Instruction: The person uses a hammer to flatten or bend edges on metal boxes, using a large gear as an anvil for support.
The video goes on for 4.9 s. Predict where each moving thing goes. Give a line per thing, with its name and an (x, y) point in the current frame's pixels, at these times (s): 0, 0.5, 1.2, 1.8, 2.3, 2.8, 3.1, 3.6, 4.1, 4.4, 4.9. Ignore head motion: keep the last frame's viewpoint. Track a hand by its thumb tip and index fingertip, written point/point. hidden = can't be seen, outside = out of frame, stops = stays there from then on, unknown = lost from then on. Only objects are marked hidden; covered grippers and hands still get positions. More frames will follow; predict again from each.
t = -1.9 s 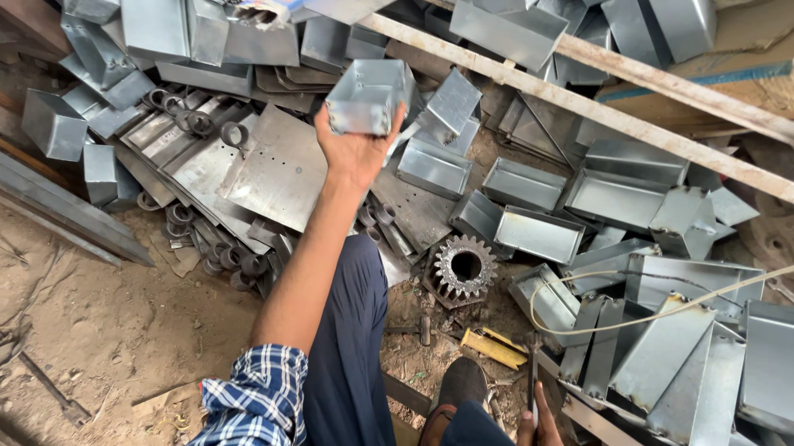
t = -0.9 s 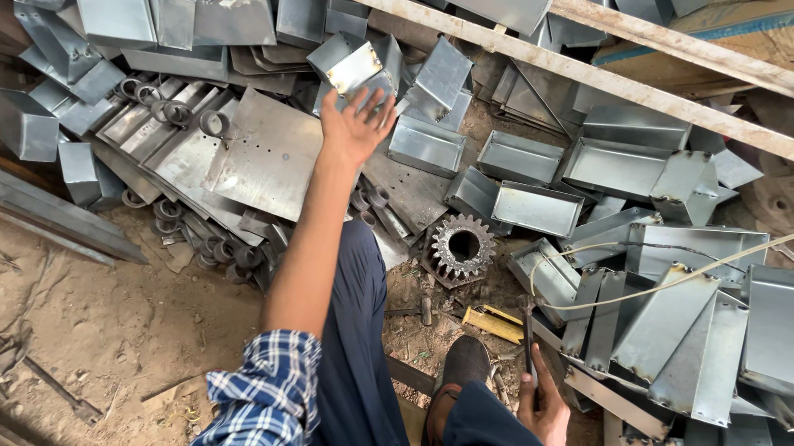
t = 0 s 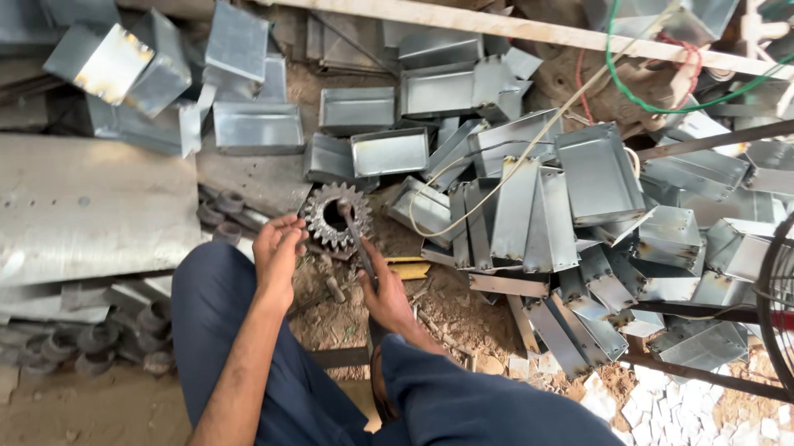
ball-peen hammer: (356, 238) (351, 236) (360, 252) (360, 252) (356, 243) (352, 236) (362, 238) (377, 215) (343, 200) (373, 177) (376, 245)
galvanized metal box with welded corners: (598, 173) (598, 173) (586, 168) (630, 196) (353, 257) (288, 229) (289, 232) (299, 237) (299, 237) (298, 236) (292, 239)
left hand: (299, 230)/(294, 217) (288, 228)/(294, 222) (285, 231)/(288, 223) (283, 229)/(287, 221) (312, 242)/(347, 229) (277, 219)/(305, 214) (294, 223)/(280, 203) (305, 227)/(289, 222) stops
right hand: (362, 271)/(368, 238) (365, 274)/(372, 240) (610, 176)/(639, 159) (638, 233)/(638, 233) (385, 268)/(387, 256) (366, 257)/(374, 243) (370, 265)/(367, 263) (393, 250)/(387, 216) (372, 239)/(358, 205) (388, 236)/(380, 203) (387, 283)/(383, 249)

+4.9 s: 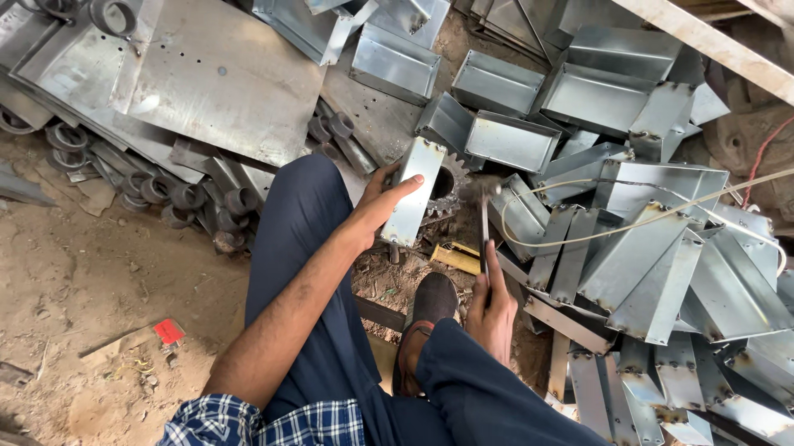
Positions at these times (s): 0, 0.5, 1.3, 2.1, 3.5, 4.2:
ball-peen hammer: (485, 233) (485, 251) (496, 164) (472, 165) (536, 183) (474, 186)
galvanized metal box with welded corners: (412, 192) (412, 194) (413, 194) (413, 195) (408, 134) (408, 136)
left hand: (418, 181)/(397, 167) (418, 183)/(398, 170) (420, 185)/(400, 172) (420, 184)/(399, 170) (428, 178)/(374, 111) (426, 178)/(375, 110)
right hand: (482, 274)/(493, 240) (484, 291)/(493, 262) (497, 222)/(511, 187) (482, 221)/(483, 186) (523, 248)/(542, 211) (501, 247)/(505, 208)

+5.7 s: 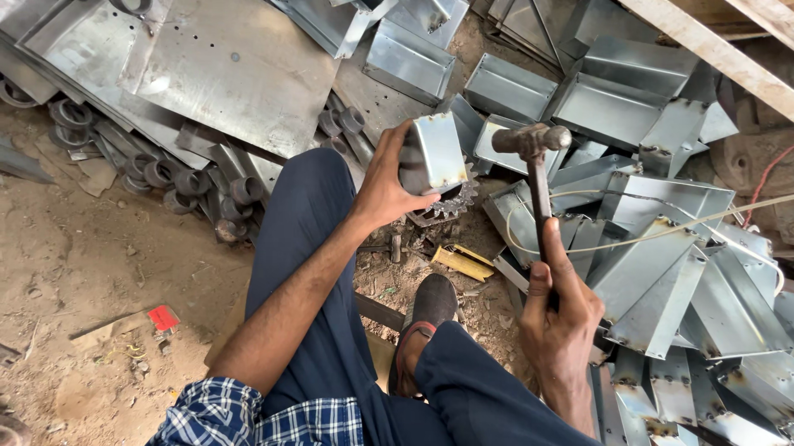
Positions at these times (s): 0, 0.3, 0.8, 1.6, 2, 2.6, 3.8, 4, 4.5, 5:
ball-peen hammer: (540, 196) (533, 197) (516, 197) (569, 201) (584, 159) (533, 233) (531, 248) (554, 234) (547, 226) (541, 257)
galvanized metal box with welded corners: (433, 154) (435, 156) (438, 156) (440, 155) (442, 155) (456, 165) (446, 179) (445, 179) (445, 175) (451, 181)
left hand: (438, 200)/(406, 119) (440, 201)/(412, 120) (440, 202)/(415, 121) (443, 198)/(418, 119) (444, 197)/(419, 118) (444, 203)/(442, 128) (447, 212)/(460, 150) (444, 212)/(459, 151) (447, 208)/(457, 155) (482, 191)/(482, 139)
right hand: (539, 263)/(555, 220) (526, 262)/(540, 223) (520, 259)/(533, 218) (549, 270)/(569, 233) (551, 234)/(577, 195) (531, 284)/(545, 247) (537, 298)/(553, 261) (544, 289)/(557, 253) (532, 280)/(549, 247) (526, 306)/(547, 274)

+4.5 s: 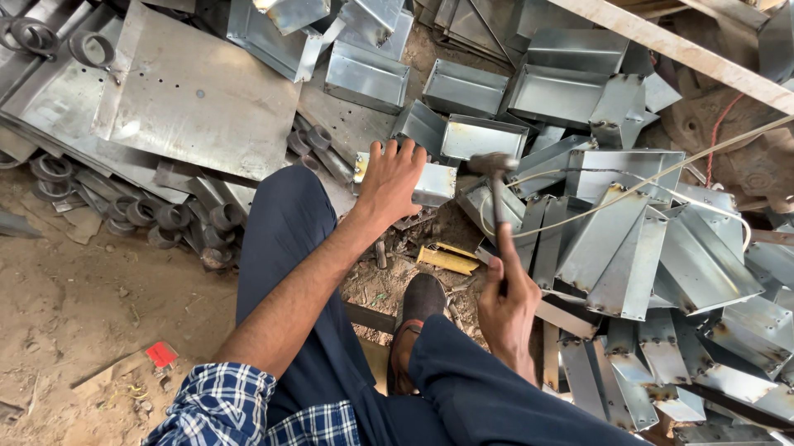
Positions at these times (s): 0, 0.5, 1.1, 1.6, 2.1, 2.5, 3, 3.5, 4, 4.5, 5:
ball-peen hammer: (499, 208) (501, 240) (513, 264) (480, 210) (465, 188) (442, 204) (496, 243) (491, 204) (520, 194) (521, 189) (463, 229)
galvanized metal box with welded corners: (406, 178) (413, 184) (411, 185) (387, 148) (387, 146) (385, 149) (388, 170) (408, 187) (444, 241) (419, 215) (397, 172)
left hand: (413, 210)/(413, 158) (443, 189)/(435, 141) (411, 228)/(409, 154) (405, 183)/(356, 124) (405, 181)/(355, 123) (407, 185)/(355, 127) (390, 173)/(349, 144) (398, 183)/(388, 167) (423, 238)/(391, 170) (428, 211)/(423, 183) (395, 149)/(375, 144)
right hand: (493, 261)/(504, 228) (494, 288)/(508, 255) (505, 314)/(526, 285) (488, 266)/(495, 228) (474, 248)/(475, 211) (461, 259)/(460, 221) (482, 285)/(500, 264) (449, 236)/(475, 227) (469, 243)/(505, 218) (514, 223)/(504, 226) (466, 261)/(458, 269)

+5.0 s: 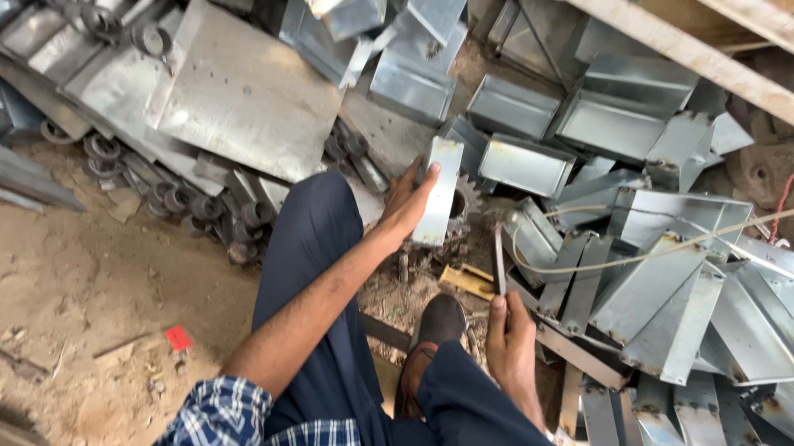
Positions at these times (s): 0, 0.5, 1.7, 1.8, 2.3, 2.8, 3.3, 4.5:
ball-peen hammer: (500, 260) (509, 253) (581, 274) (534, 254) (563, 237) (619, 235) (550, 247) (536, 303)
galvanized metal box with welded corners: (435, 191) (434, 193) (433, 192) (431, 193) (432, 197) (435, 197) (436, 202) (423, 206)
left hand: (436, 169)/(415, 159) (435, 172)/(416, 161) (435, 173)/(416, 164) (434, 173)/(415, 165) (434, 178)/(417, 169) (439, 178)/(421, 168) (438, 183)/(421, 173) (382, 193)/(434, 199)
right hand: (500, 296)/(490, 301) (508, 292)/(499, 299) (547, 306)/(532, 301) (515, 290)/(510, 290) (522, 264)/(510, 263) (556, 256)/(546, 249) (523, 280)/(512, 277) (519, 340)/(502, 348)

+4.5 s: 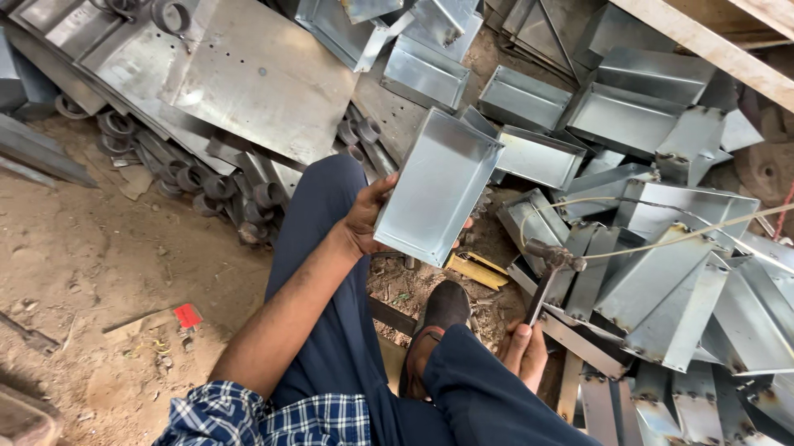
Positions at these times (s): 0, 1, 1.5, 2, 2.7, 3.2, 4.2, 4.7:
ball-peen hammer: (543, 289) (560, 299) (536, 284) (542, 286) (542, 219) (543, 220) (485, 225) (533, 290)
galvanized metal box with welded corners: (437, 186) (446, 178) (441, 180) (430, 162) (451, 150) (457, 149) (458, 148) (451, 147)
left hand: (396, 170)/(448, 179) (448, 167)/(434, 154) (451, 170)/(426, 152) (445, 168)/(422, 146) (463, 193)/(417, 120) (464, 191)/(422, 119) (464, 190)/(426, 119) (462, 191)/(418, 118)
right hand: (525, 324)/(507, 332) (524, 309)/(515, 307) (528, 316)/(515, 327) (528, 330)/(554, 302) (538, 287)/(553, 240) (535, 287)/(553, 242) (523, 298)/(531, 257) (522, 340)/(543, 308)

